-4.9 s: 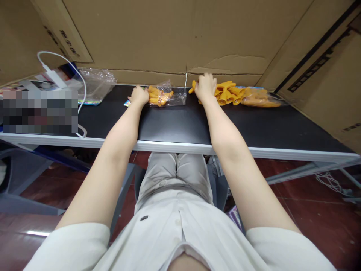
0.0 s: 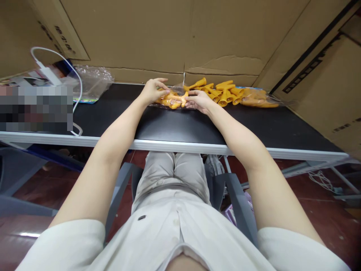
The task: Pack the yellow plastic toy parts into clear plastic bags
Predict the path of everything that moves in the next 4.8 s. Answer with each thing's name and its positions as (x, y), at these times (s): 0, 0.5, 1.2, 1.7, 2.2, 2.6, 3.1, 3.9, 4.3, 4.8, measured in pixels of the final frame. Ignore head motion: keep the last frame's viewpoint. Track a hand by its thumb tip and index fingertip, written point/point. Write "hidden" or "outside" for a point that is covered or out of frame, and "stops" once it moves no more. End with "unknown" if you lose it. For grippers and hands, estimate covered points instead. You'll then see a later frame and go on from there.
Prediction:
clear plastic bag with colorful header: (172, 99) (168, 98) (163, 96) (161, 97) (160, 99) (162, 106) (171, 109) stops
left hand: (168, 93)/(171, 90) (164, 87)/(165, 83) (153, 90)/(154, 88) (155, 92)/(157, 83) (160, 96)/(159, 84) (156, 93)/(155, 92) (159, 98)/(157, 95) (157, 97)/(158, 91) (156, 98)/(156, 94) (155, 97)/(158, 97)
right hand: (184, 99)/(185, 93) (179, 103)/(179, 96) (172, 94)/(178, 100) (184, 92)/(180, 94) (175, 101)/(174, 107) (184, 97)/(183, 98) (187, 98)/(185, 96) (188, 98)/(186, 94) (190, 99)/(188, 95) (191, 98)/(190, 96)

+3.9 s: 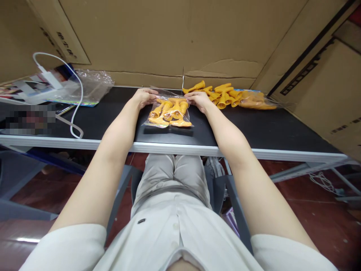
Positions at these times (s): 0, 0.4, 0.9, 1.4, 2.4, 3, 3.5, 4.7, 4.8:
clear plastic bag with colorful header: (169, 111) (169, 111) (170, 111) (169, 110) (172, 109) (279, 80) hidden (263, 95) (264, 96)
left hand: (157, 99)/(157, 94) (156, 101)/(156, 97) (155, 100)/(157, 99) (158, 99)/(160, 98) (170, 87)/(170, 81) (162, 87)/(161, 80) (163, 89)/(161, 81) (162, 95)/(163, 85) (161, 96)/(163, 89)
right hand: (187, 100)/(185, 96) (189, 101)/(187, 98) (190, 100)/(189, 98) (188, 95)/(189, 100) (181, 95)/(180, 93) (231, 66)/(230, 69) unknown

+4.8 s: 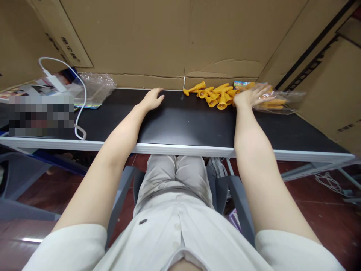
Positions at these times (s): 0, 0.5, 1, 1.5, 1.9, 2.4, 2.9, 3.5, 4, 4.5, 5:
clear plastic bag with colorful header: (93, 90) (93, 90) (93, 90) (93, 90) (93, 91) (102, 86) (176, 96) (162, 94) (160, 94) (158, 94) (157, 94)
yellow plastic toy horn: hidden hidden hidden hidden hidden hidden hidden (208, 92) (208, 90) (213, 77) (182, 96)
left hand: (163, 97)/(164, 90) (162, 97)/(166, 99) (148, 93)/(140, 82) (128, 100)/(109, 99) (122, 98)/(105, 99) (127, 90)/(119, 82) (156, 99)/(163, 97) (147, 100)/(146, 96) unknown
right hand: (225, 90)/(228, 85) (217, 84)/(221, 61) (203, 101)/(200, 88) (204, 102)/(202, 89) (204, 102)/(203, 89) (204, 102)/(202, 89) (204, 103)/(203, 88) (199, 102)/(199, 90) (201, 95)/(202, 86) (215, 87)/(214, 76) (188, 100)/(189, 90)

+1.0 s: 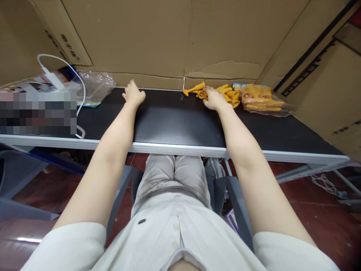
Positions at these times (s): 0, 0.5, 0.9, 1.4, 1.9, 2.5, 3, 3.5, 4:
clear plastic bag with colorful header: (92, 87) (92, 87) (92, 89) (101, 85) (175, 96) (162, 93) (160, 94) (158, 94) (156, 94)
yellow plastic toy horn: hidden hidden hidden hidden hidden (208, 93) (208, 91) (212, 78) (182, 96)
left hand: (147, 92)/(140, 82) (127, 99)/(108, 97) (121, 97)/(105, 98) (127, 89)/(119, 82) (156, 99)/(163, 97) (147, 100)/(145, 95) unknown
right hand: (203, 102)/(200, 88) (203, 102)/(202, 90) (204, 103)/(202, 90) (203, 103)/(202, 89) (203, 103)/(202, 89) (198, 103)/(198, 91) (200, 96)/(202, 86) (214, 88)/(214, 77) (188, 100)/(188, 90)

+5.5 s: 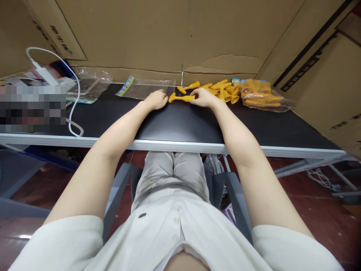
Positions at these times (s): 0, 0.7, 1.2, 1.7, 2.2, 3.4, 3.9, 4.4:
clear plastic bag with colorful header: (148, 89) (158, 88) (163, 93) (170, 93) (178, 95) (176, 95) (162, 93) (150, 90)
yellow plastic toy horn: (182, 99) (186, 93) (178, 99) (178, 97) (171, 97) (169, 100) (151, 96) (148, 94)
left hand: (166, 97)/(166, 100) (177, 98)/(180, 98) (159, 88)/(154, 77) (155, 80)/(160, 83) (158, 79)/(161, 82) (168, 86)/(165, 96) (148, 85)/(143, 89) (144, 87)/(135, 89)
right hand: (188, 104)/(188, 98) (184, 98)/(185, 92) (184, 106)/(186, 102) (180, 102)/(186, 99) (177, 105)/(180, 101) (176, 107)/(174, 101) (198, 95)/(197, 83) (199, 96)/(200, 95)

